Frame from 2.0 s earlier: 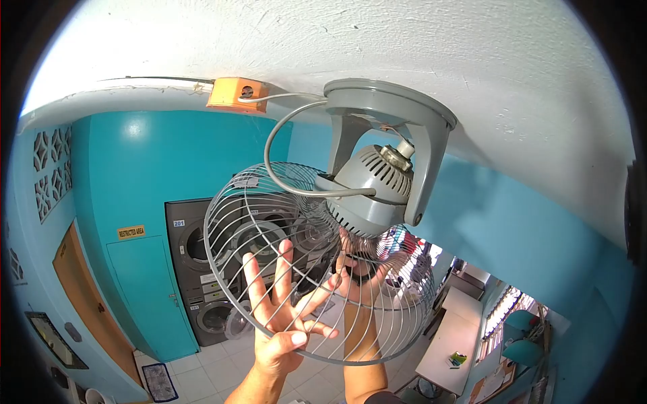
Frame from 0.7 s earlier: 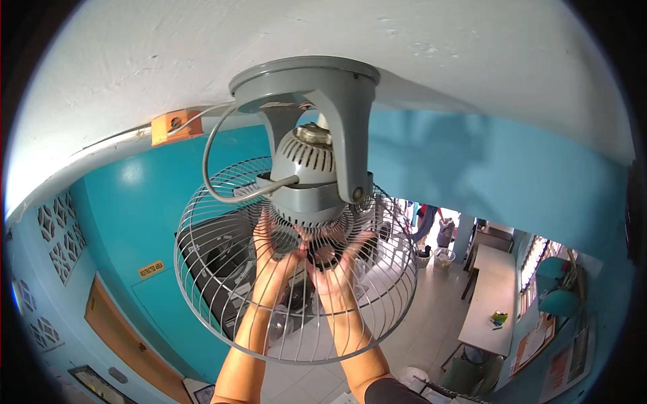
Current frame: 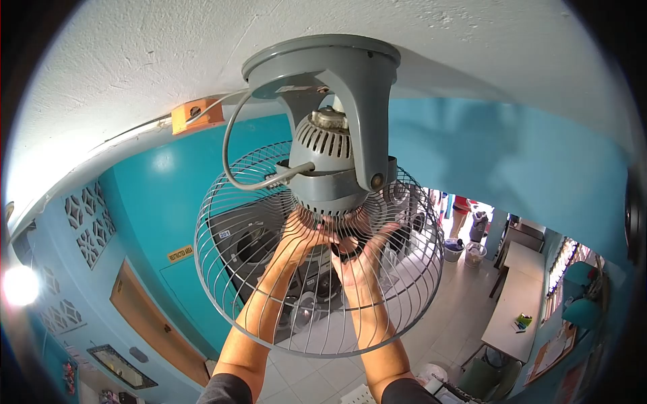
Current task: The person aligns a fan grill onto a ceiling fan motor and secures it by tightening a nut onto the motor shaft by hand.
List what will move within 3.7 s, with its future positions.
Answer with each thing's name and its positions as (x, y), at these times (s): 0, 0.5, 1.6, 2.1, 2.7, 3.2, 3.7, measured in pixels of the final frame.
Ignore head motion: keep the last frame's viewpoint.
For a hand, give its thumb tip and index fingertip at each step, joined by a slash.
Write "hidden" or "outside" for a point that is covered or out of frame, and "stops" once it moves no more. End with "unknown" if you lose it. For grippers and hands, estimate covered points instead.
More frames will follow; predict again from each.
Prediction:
left hand: (324, 234)/(321, 201) (322, 241)/(318, 209) (324, 235)/(321, 209) (332, 242)/(328, 222) (334, 239)/(325, 210) (337, 242)/(324, 205) (337, 241)/(322, 203)
right hand: (396, 224)/(357, 216) (368, 236)/(365, 233) (362, 230)/(356, 222) (346, 224)/(345, 221) (333, 232)/(341, 216) (340, 219)/(334, 212) (339, 229)/(345, 216)

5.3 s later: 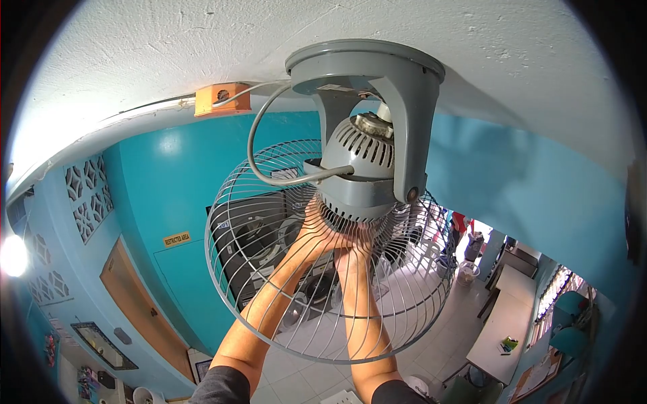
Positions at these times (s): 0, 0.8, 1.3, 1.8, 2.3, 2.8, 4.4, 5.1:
right hand: (357, 223)/(363, 214) (336, 239)/(341, 221) (366, 217)/(357, 207) (335, 233)/(343, 220) (356, 224)/(351, 219) (370, 218)/(361, 207) (374, 225)/(362, 205) (368, 216)/(356, 208)

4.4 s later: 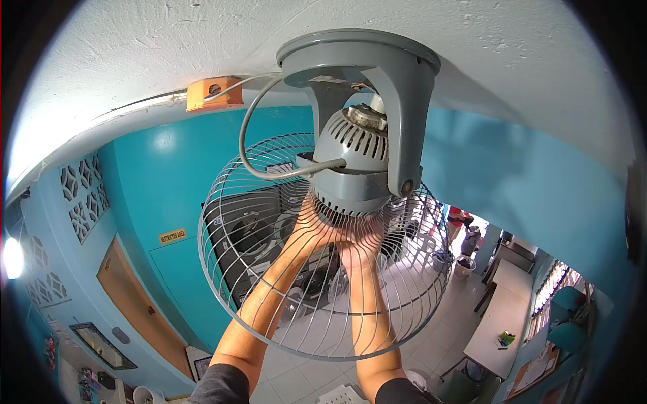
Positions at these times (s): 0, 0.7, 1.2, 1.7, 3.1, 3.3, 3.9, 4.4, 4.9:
right hand: (368, 219)/(356, 199) (363, 210)/(351, 202) (352, 219)/(348, 210) (360, 212)/(343, 214) (342, 217)/(356, 200) (343, 215)/(354, 202) (366, 213)/(355, 209) (335, 229)/(340, 219) (348, 221)/(353, 214)

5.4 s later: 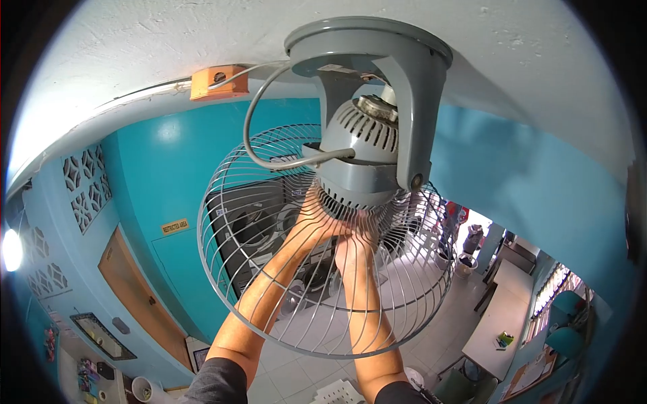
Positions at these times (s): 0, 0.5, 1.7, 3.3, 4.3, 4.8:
right hand: (363, 213)/(362, 205) (363, 220)/(358, 213) (358, 205)/(352, 200) (338, 217)/(341, 206) (357, 211)/(356, 197) (339, 220)/(339, 209)

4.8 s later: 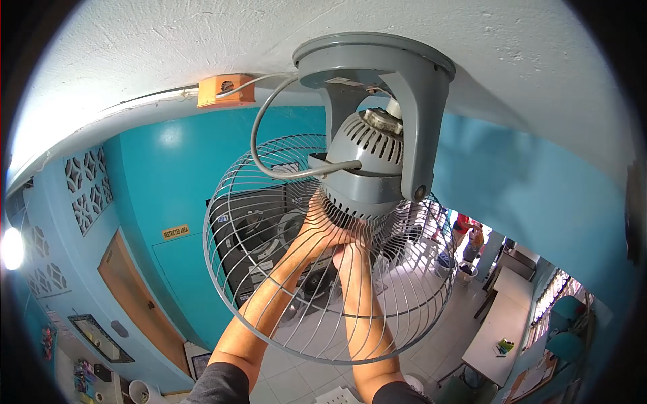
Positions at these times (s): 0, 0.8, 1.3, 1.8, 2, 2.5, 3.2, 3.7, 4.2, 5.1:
right hand: (342, 229)/(343, 218) (351, 221)/(353, 211) (356, 220)/(357, 211) (369, 218)/(361, 208) (369, 217)/(359, 209) (352, 221)/(351, 217) (340, 226)/(349, 217) (345, 229)/(354, 213) (348, 223)/(349, 212) (332, 231)/(348, 220)

